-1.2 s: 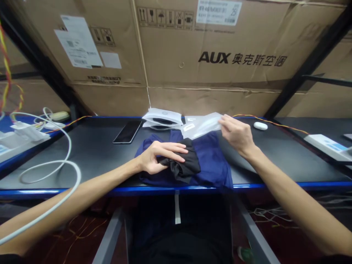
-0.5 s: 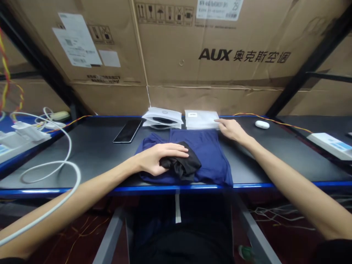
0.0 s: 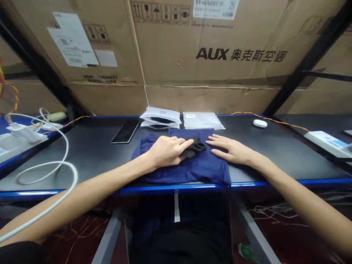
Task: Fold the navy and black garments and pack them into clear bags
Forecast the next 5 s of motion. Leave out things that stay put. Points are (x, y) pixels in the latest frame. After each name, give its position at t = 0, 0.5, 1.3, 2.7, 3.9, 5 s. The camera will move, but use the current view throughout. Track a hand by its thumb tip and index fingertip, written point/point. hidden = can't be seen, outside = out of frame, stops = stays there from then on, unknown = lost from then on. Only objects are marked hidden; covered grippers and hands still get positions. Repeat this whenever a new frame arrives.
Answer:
black garment: (191, 148) (191, 151) (204, 144) (186, 148) (179, 148) (180, 159)
left hand: (182, 154)/(190, 140) (171, 150)/(191, 147) (208, 152)/(202, 143) (173, 144)/(172, 142) (155, 142)/(153, 140) (178, 138)/(181, 137)
right hand: (213, 153)/(205, 143) (217, 151)/(208, 143) (218, 143)/(209, 142) (212, 152)/(206, 143) (211, 148)/(208, 146) (221, 152)/(218, 152)

